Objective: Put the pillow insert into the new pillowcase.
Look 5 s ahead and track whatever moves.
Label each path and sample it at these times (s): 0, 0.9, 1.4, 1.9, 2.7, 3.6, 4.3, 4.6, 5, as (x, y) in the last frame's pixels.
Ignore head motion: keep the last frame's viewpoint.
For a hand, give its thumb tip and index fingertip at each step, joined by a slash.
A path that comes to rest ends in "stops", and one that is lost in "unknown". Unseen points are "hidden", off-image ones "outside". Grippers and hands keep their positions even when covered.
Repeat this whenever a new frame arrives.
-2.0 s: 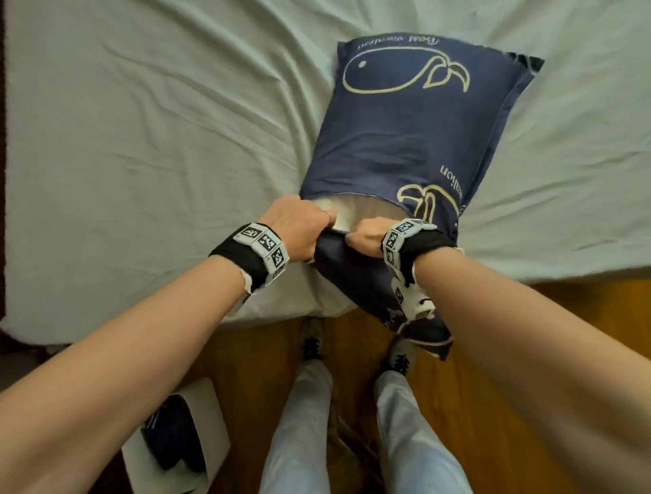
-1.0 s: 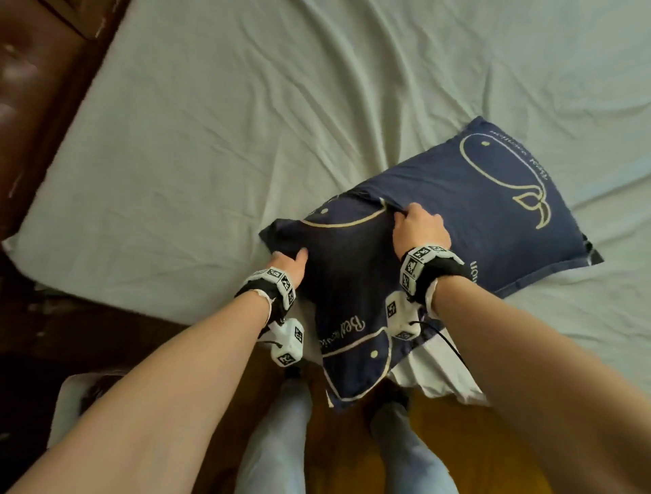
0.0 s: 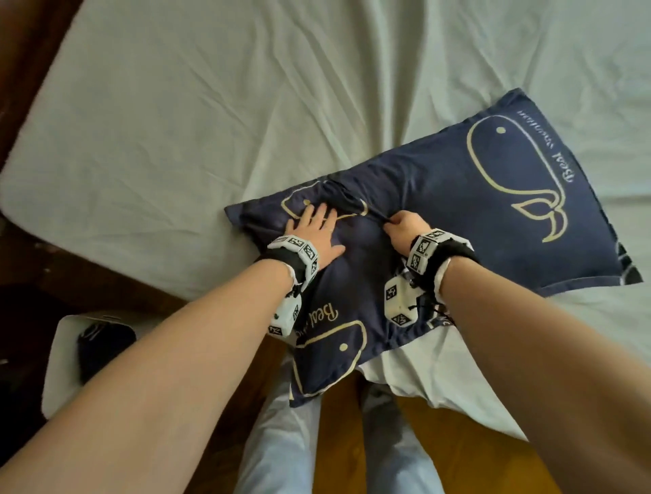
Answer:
pillow in navy whale-print pillowcase: (427, 229) (442, 228) (444, 235) (439, 230) (449, 241) (447, 235) (449, 239) (444, 234) (435, 229)
left hand: (342, 244)/(330, 208) (364, 255)/(374, 227) (381, 273)/(372, 240) (360, 237)/(356, 227) (339, 246)/(348, 230) (369, 303)/(405, 260) (369, 249)/(355, 221) (362, 253)/(362, 212) (362, 248)/(357, 208)
right hand: (385, 223)/(386, 225) (397, 256)/(416, 240) (398, 275)/(391, 278) (377, 246)/(379, 249) (408, 312)/(394, 294) (440, 269)/(443, 271) (402, 285)/(409, 279) (387, 226)/(389, 220) (361, 225)/(365, 219)

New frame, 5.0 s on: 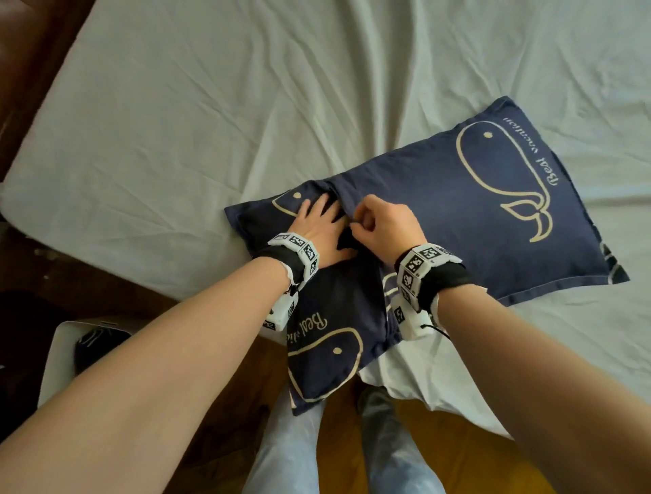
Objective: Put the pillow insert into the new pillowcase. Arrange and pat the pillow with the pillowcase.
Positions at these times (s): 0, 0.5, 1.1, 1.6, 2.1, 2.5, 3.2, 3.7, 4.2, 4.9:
pillow in navy whale-print pillowcase: (427, 229) (420, 229) (421, 224) (424, 224) (543, 202) (485, 299) (472, 248) (519, 238) (519, 238) (447, 209)
left hand: (356, 248)/(351, 209) (340, 269)/(332, 228) (341, 328)/(293, 290) (348, 376)/(323, 292) (350, 316)/(357, 280) (357, 184)/(346, 5) (632, 193)/(616, 146) outside (649, 262)/outside (512, 271)/(522, 214)
right hand: (354, 224)/(359, 219) (368, 286)/(387, 267) (372, 369)/(379, 361) (396, 307)/(400, 317) (650, 234)/(599, 219) outside outside outside outside (521, 266)/(564, 240)

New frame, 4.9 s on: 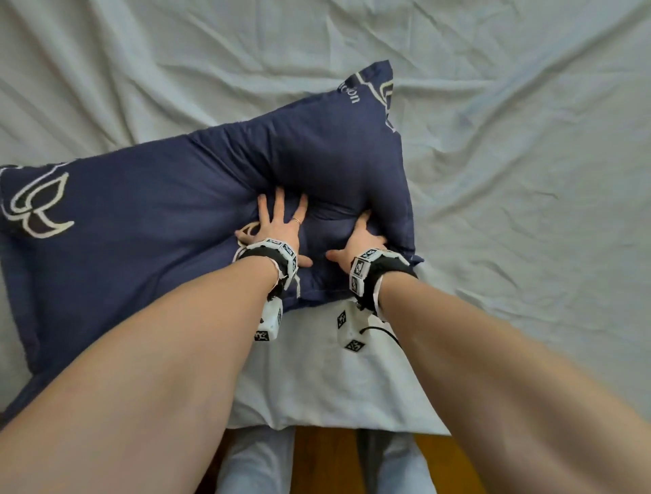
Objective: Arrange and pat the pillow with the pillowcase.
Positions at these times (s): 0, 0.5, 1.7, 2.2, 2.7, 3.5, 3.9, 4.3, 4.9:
pillow in navy whale-print pillowcase: (224, 219) (217, 270) (209, 264) (217, 237) (222, 263) (227, 259) (222, 269) (232, 277) (206, 281)
left hand: (313, 267)/(306, 198) (306, 333)/(303, 275) (303, 278)/(301, 199) (316, 227)/(313, 152) (315, 267)/(317, 190) (117, 323)/(105, 312) (119, 367)/(107, 353) (107, 408)/(99, 389) (65, 237)/(84, 236)
right hand: (325, 255)/(370, 206) (358, 333)/(368, 305) (336, 234)/(350, 156) (338, 188)/(351, 123) (342, 237)/(355, 169) (149, 328)/(126, 254) (155, 332)/(133, 262) (162, 345)/(146, 272) (96, 303)/(105, 231)

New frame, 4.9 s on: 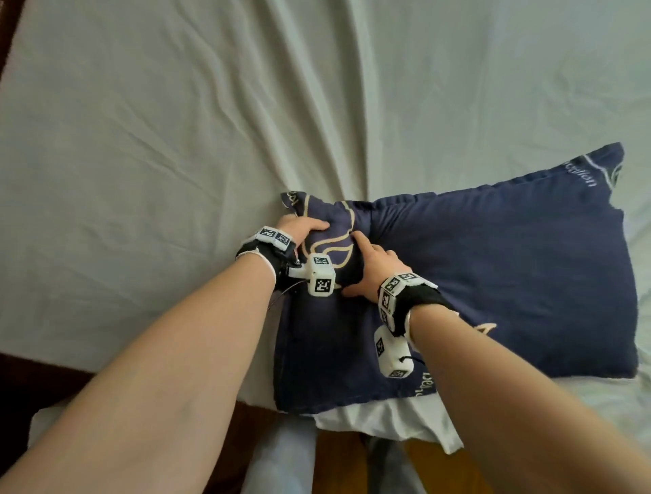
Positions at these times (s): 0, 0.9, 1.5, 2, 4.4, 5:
pillow in navy whale-print pillowcase: (453, 290) (465, 289) (480, 280) (489, 285) (131, 187) outside
left hand: (334, 230)/(320, 232) (295, 225)/(287, 210) (556, 310)/(501, 244) (563, 305)/(498, 241) unknown
right hand: (344, 294)/(355, 231) (343, 285)/(361, 225) (590, 311)/(605, 312) (606, 324)/(603, 334) (367, 88)/(386, 104) outside

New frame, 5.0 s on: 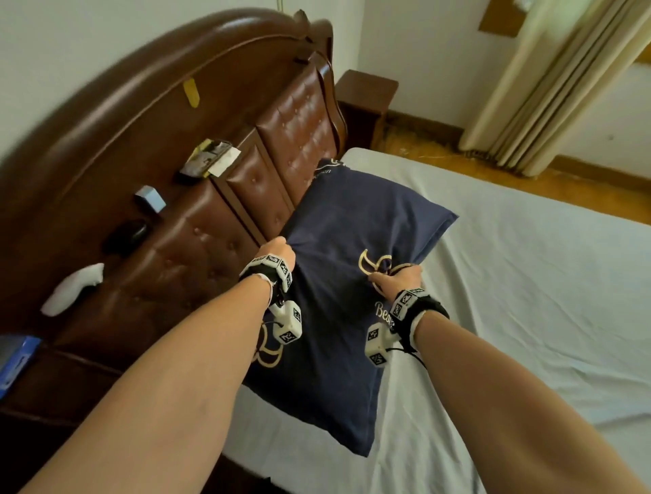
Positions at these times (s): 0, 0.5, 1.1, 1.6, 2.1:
pillow in navy whale-print pillowcase: (336, 285) (317, 237) (315, 241) (315, 240) (313, 248)
left hand: (285, 248)/(282, 249) (277, 200)/(277, 203) (280, 275)/(251, 279) (263, 282)/(255, 290) (261, 294)/(248, 299)
right hand: (366, 274)/(385, 278) (341, 224)/(363, 224) (314, 289)/(344, 288) (310, 305)/(328, 293) (322, 306)/(335, 304)

